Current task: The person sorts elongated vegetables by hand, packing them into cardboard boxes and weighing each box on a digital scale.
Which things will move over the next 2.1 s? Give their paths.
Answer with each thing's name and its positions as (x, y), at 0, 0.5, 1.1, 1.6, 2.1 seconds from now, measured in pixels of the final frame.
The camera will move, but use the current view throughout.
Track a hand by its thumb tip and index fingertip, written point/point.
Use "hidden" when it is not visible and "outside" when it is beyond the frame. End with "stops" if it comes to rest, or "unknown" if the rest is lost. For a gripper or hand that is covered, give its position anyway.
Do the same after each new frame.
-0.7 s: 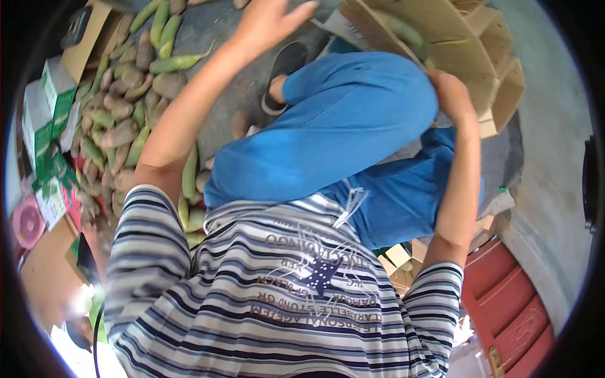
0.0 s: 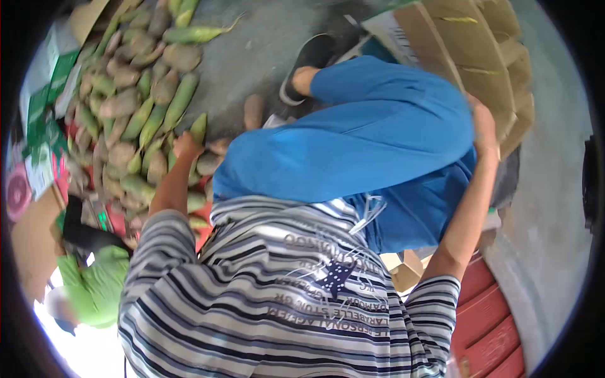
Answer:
green radish: (197, 132) (560, 96) hidden hidden hidden
brownish elongated radish: (253, 112) (253, 112) (253, 112) (245, 109) (519, 77)
left hand: (199, 152)/(185, 141) (426, 17)/outside (268, 77)/(260, 62) (252, 106)/(236, 95) (470, 34)/(446, 0)

